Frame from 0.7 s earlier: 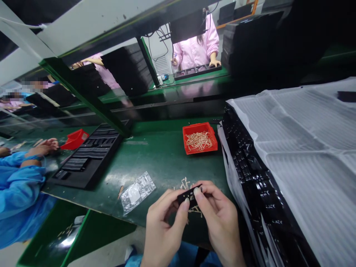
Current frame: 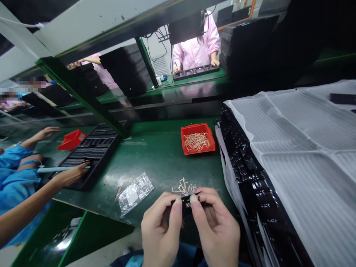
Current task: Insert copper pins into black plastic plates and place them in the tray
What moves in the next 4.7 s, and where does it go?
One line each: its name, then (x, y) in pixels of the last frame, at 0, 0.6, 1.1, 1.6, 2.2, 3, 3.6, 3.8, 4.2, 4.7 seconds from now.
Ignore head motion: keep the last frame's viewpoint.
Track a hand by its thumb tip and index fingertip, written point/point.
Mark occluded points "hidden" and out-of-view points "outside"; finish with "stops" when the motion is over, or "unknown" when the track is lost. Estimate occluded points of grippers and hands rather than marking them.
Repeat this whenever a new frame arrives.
black plastic plate: (187, 202) (177, 207) (178, 212) (184, 212) (182, 207) (177, 208) (171, 210) (171, 210) (167, 214) (170, 221)
left hand: (180, 198)/(187, 206) (164, 196)/(174, 210) (163, 198)/(173, 214) (175, 200)/(183, 218) (170, 197)/(177, 204) (163, 195)/(173, 210) (169, 198)/(168, 209) (176, 201)/(169, 209) (165, 196)/(163, 212) (161, 207)/(171, 221)
right hand: (194, 199)/(193, 203) (198, 204)/(206, 190) (192, 206)/(189, 220) (198, 203)/(195, 206) (191, 211)/(190, 214) (193, 207)/(194, 193) (183, 213)/(182, 222) (183, 214)/(181, 222) (180, 219)/(176, 225) (190, 212)/(180, 210)

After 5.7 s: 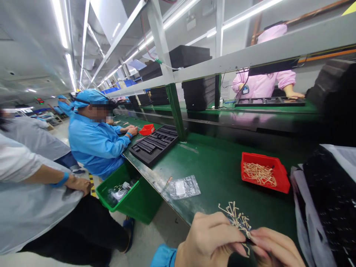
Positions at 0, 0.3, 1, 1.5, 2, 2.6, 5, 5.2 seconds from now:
black plastic plate: (246, 251) (239, 247) outside (247, 265) outside outside hidden hidden
left hand: (245, 246)/(250, 252) (231, 250)/(245, 261) outside outside/(258, 260) outside outside (267, 128)/(263, 123) (271, 165)/(272, 163)

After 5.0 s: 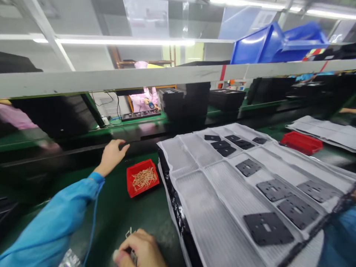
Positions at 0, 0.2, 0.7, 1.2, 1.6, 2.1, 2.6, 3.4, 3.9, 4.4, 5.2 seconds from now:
black plastic plate: (268, 228) (268, 228) (268, 228) (268, 228) (268, 228) (268, 228) (268, 228) (268, 228) (279, 235) (132, 237) (95, 266)
small copper pin: hidden hidden hidden (121, 252) (119, 262) outside (130, 189) (125, 239) hidden hidden (113, 243)
left hand: (134, 145)/(131, 142) (132, 184)/(133, 181) (119, 257)/(121, 258) (104, 262)/(121, 248) outside/(119, 261) (103, 260)/outside outside/(6, 261) outside/(88, 235) (288, 247)/(255, 212) (133, 238)/(133, 235) outside/(108, 254)
right hand: (113, 251)/(119, 256) (135, 240)/(131, 252) (138, 237)/(140, 246) (121, 256)/(124, 266) (118, 261)/outside outside (126, 205)/(127, 204) (124, 236)/(122, 253) unknown

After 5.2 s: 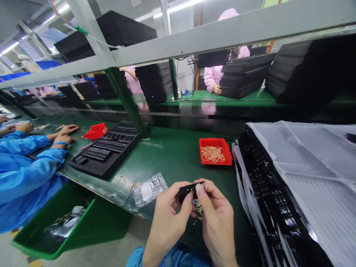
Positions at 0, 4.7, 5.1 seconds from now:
black plastic plate: (190, 191) (200, 226) (198, 239)
left hand: (194, 195)/(196, 190) (206, 232)/(209, 229) (204, 256)/(207, 244)

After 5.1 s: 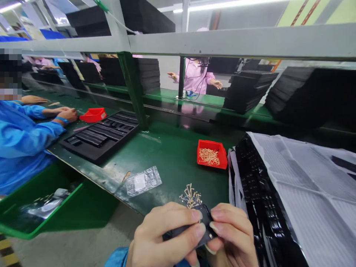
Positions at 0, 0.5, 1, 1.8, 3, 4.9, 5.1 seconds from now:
black plastic plate: (196, 227) (193, 225) (191, 224) (188, 218) (193, 218) (204, 215) (201, 199)
left hand: (197, 245)/(202, 234) (189, 230)/(201, 229) (190, 229)/(198, 224) (190, 228)/(196, 223) (191, 239)/(194, 225) (194, 220)/(203, 221) (186, 190)/(190, 193)
right hand: (215, 236)/(212, 230) (206, 224)/(202, 232) (209, 220)/(202, 234) (203, 208)/(196, 229) (212, 225)/(203, 226) (220, 204)/(211, 219) (212, 195)/(206, 194)

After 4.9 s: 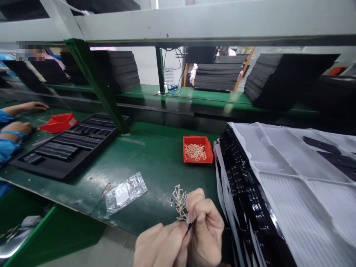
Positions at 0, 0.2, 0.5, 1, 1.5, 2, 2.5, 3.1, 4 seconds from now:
black plastic plate: (188, 227) (183, 210) (176, 129) hidden hidden hidden hidden hidden hidden
small copper pin: hidden hidden hidden hidden hidden (175, 190) (173, 197) (178, 204) (160, 192)
left hand: (178, 235)/(188, 235) (164, 204)/(171, 205) (179, 123)/(174, 122) (173, 166)/(171, 164) (172, 186)/(175, 190) (172, 184)/(171, 188) (166, 188)/(169, 196) (169, 200)/(179, 194) (154, 207)/(154, 147)
right hand: (203, 213)/(197, 229) (195, 203)/(189, 202) (166, 213)/(163, 221) (157, 259)/(158, 263) (173, 241)/(172, 251) (177, 224)/(174, 232) (185, 212)/(176, 217) (179, 206)/(174, 212) (182, 183)/(164, 189)

